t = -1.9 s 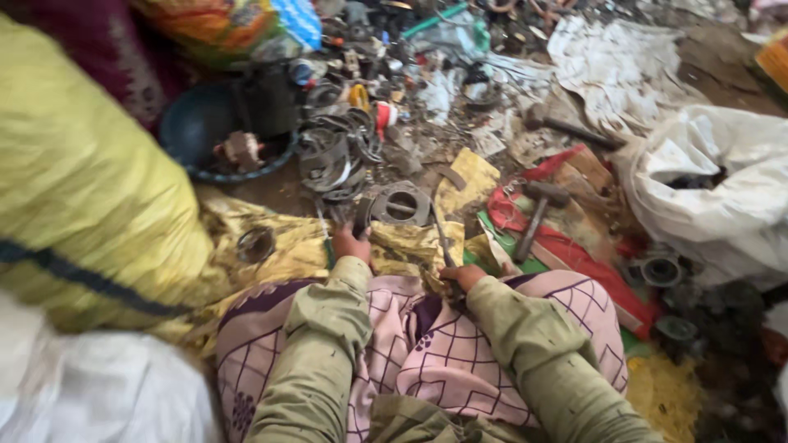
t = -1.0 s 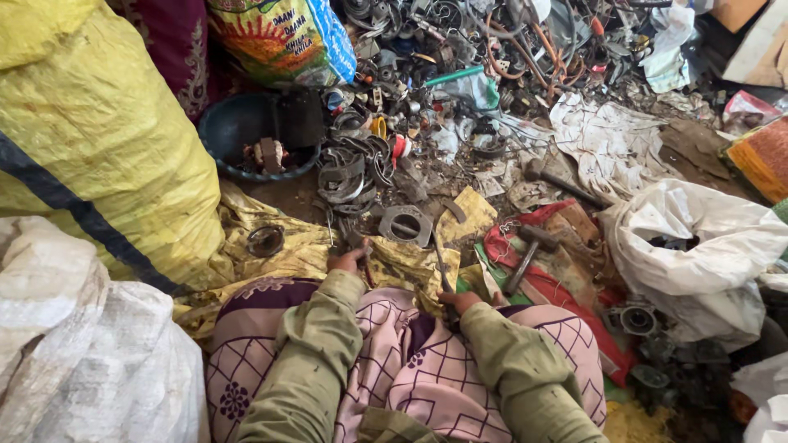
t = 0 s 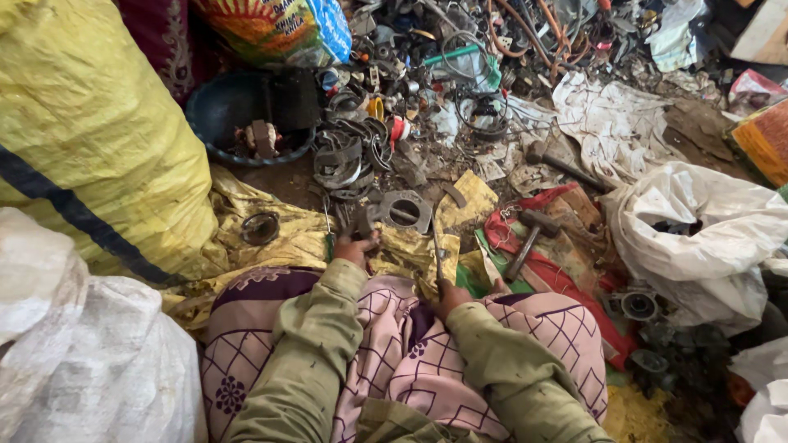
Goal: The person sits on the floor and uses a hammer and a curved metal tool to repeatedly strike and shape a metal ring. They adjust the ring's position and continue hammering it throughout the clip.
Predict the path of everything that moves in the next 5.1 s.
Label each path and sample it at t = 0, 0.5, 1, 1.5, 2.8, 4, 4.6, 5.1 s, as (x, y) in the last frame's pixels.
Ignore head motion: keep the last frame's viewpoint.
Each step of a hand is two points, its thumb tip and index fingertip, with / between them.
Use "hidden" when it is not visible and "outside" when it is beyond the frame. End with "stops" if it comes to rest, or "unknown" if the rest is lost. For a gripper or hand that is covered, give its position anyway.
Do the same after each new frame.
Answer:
curved metal brake shoe: (359, 224) (393, 251) (390, 274) (407, 282) (404, 274) (397, 272) (411, 274) (414, 276)
left hand: (379, 233)/(371, 216) (389, 269)/(394, 241) (379, 293)/(390, 267) (380, 299)/(393, 274) (382, 293)/(395, 274) (378, 290)/(388, 271) (387, 286)/(400, 274) (404, 292)/(401, 263)
right hand: (426, 300)/(436, 280) (438, 258)/(442, 251) (408, 266)/(418, 241) (433, 255)/(431, 262) (418, 278)/(414, 253) (431, 258)/(439, 245) (438, 257)/(433, 245) (437, 262)/(435, 253)

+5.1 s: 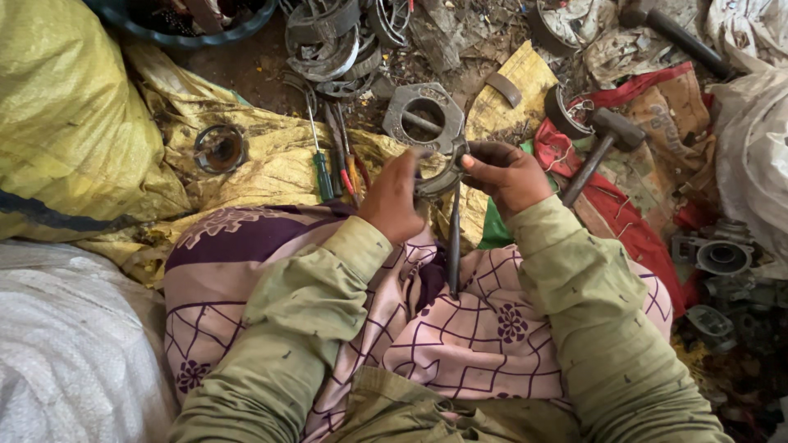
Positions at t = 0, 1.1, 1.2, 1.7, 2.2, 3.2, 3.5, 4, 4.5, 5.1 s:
curved metal blade tool: (457, 199) (457, 199) (457, 199) (457, 199) (454, 187) (424, 174) (372, 113) (387, 107) (408, 70) (416, 149)
curved metal brake shoe: (438, 180) (403, 146) (404, 144) (407, 145) (409, 149) (416, 147) (418, 152) (418, 148) (415, 150) (411, 154)
left hand: (424, 201)/(422, 165) (415, 161)/(410, 158) (417, 159)/(412, 156) (418, 162)/(412, 152) (413, 174)/(402, 150) (404, 174)/(402, 165) (406, 170)/(403, 162) (408, 170)/(406, 163) (406, 171)/(404, 166) (402, 175)/(400, 168)
right hand: (470, 163)/(468, 148) (463, 187)/(469, 167) (465, 187)/(473, 175) (476, 156)/(485, 150) (440, 220)/(472, 221) (460, 181)/(476, 187) (452, 178)/(466, 193) (461, 169)/(468, 188) (469, 160)/(480, 174) (448, 170)/(466, 179)

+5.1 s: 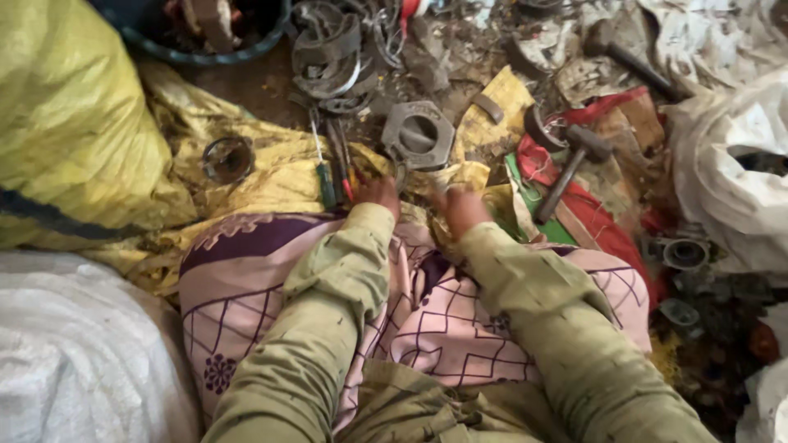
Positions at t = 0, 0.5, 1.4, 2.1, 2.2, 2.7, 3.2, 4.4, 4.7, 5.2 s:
curved metal blade tool: (421, 154) (407, 159) (401, 151) (408, 108) (400, 144) (398, 143) (411, 143) (437, 98) (429, 95) (427, 96)
right hand: (434, 183)/(451, 192) (426, 192)/(444, 203) (422, 188)/(444, 205) (434, 178)/(447, 197) (423, 185)/(441, 202) (420, 188)/(440, 201) (427, 187)/(435, 186) (432, 185)/(442, 193) (435, 174)/(442, 188) (436, 166)/(444, 188)

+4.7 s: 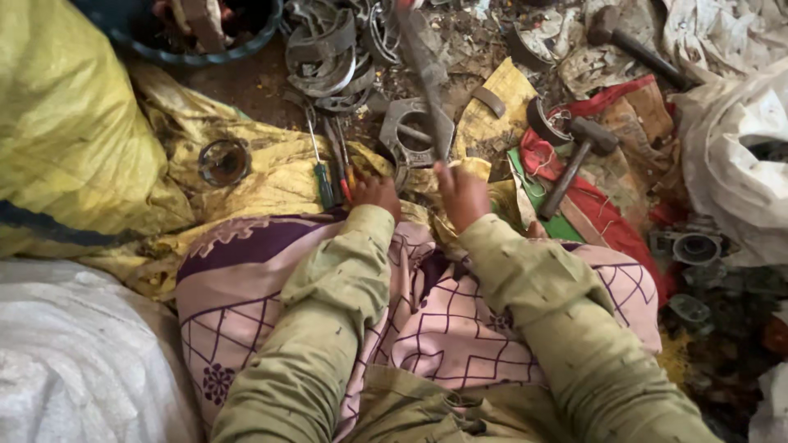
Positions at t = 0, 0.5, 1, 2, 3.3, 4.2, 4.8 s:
curved metal blade tool: (430, 89) (428, 90) (434, 89) (394, 115) (405, 101) (397, 131) (452, 79)
curved metal brake shoe: (400, 170) (406, 158) (382, 159) (388, 153) stops
left hand: (389, 192)/(385, 181) (402, 182)/(402, 171) (382, 174)/(350, 158) (369, 163)/(359, 149) (357, 158)/(357, 158) stops
right hand: (437, 170)/(444, 184) (437, 162)/(446, 184) (441, 160)/(448, 184) (429, 175)/(452, 189) (435, 173)/(454, 184) (424, 181)/(446, 191) (451, 164)/(464, 175)

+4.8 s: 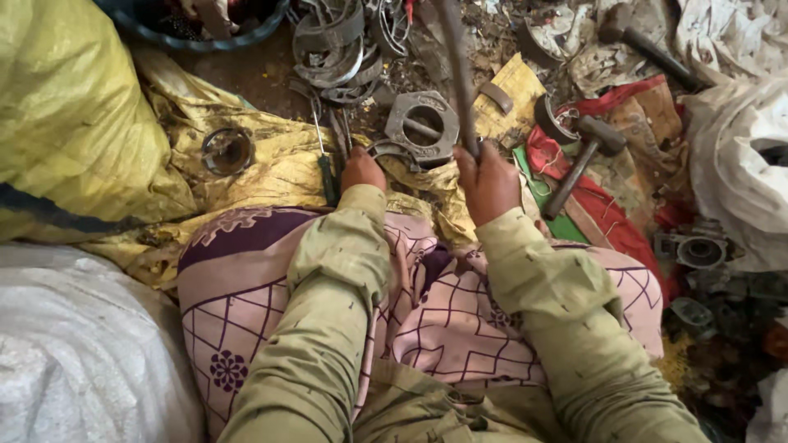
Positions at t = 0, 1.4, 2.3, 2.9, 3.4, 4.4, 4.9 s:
curved metal blade tool: (459, 74) (464, 68) (457, 70) (420, 142) (415, 133) (437, 154) (437, 154)
curved metal brake shoe: (392, 148) (389, 150) (392, 150) (392, 151) (389, 151) (383, 130) (388, 128)
dark curved brake shoe: hidden hidden hidden (459, 141) (459, 141) (461, 146) (501, 120)
left hand: (361, 153)/(361, 155) (361, 154)/(360, 156) (362, 153)/(362, 156) (364, 156)/(362, 154) (361, 152)/(360, 152) (372, 139)/(348, 118) (374, 134)/(359, 122)
right hand: (456, 160)/(468, 172) (446, 164)/(459, 168) (446, 164)/(460, 171) (432, 181)/(453, 186) (429, 181)/(449, 191) (446, 157)/(458, 153) (490, 133)/(500, 126)

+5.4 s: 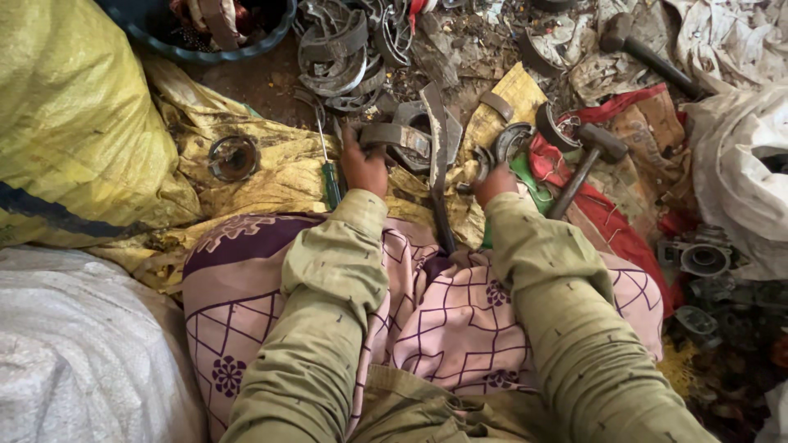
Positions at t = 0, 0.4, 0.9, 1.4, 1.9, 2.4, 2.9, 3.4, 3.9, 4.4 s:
curved metal brake shoe: (395, 137) (396, 138) (395, 139) (397, 138) (396, 144) (403, 160) (410, 161) (410, 154) (411, 156) (395, 143)
dark shiny brake shoe: (483, 166) (473, 163) (476, 160) (526, 139) stops
left hand: (383, 142)/(372, 130) (384, 141)/(372, 129) (384, 144)/(370, 131) (387, 143)/(374, 131) (384, 144)/(371, 131) (397, 158)/(390, 139) (394, 160)/(383, 134) (407, 159)/(390, 143) (415, 169)/(407, 153) (393, 155)/(378, 140)
right hand: (464, 178)/(501, 162) (464, 172)/(493, 158) (471, 163)/(499, 153) (564, 110)/(562, 112) (440, 162)/(442, 141) (423, 179)/(428, 167) (460, 157)/(465, 138) (425, 175)/(434, 149) (436, 166)/(432, 155) (437, 184)/(451, 178)

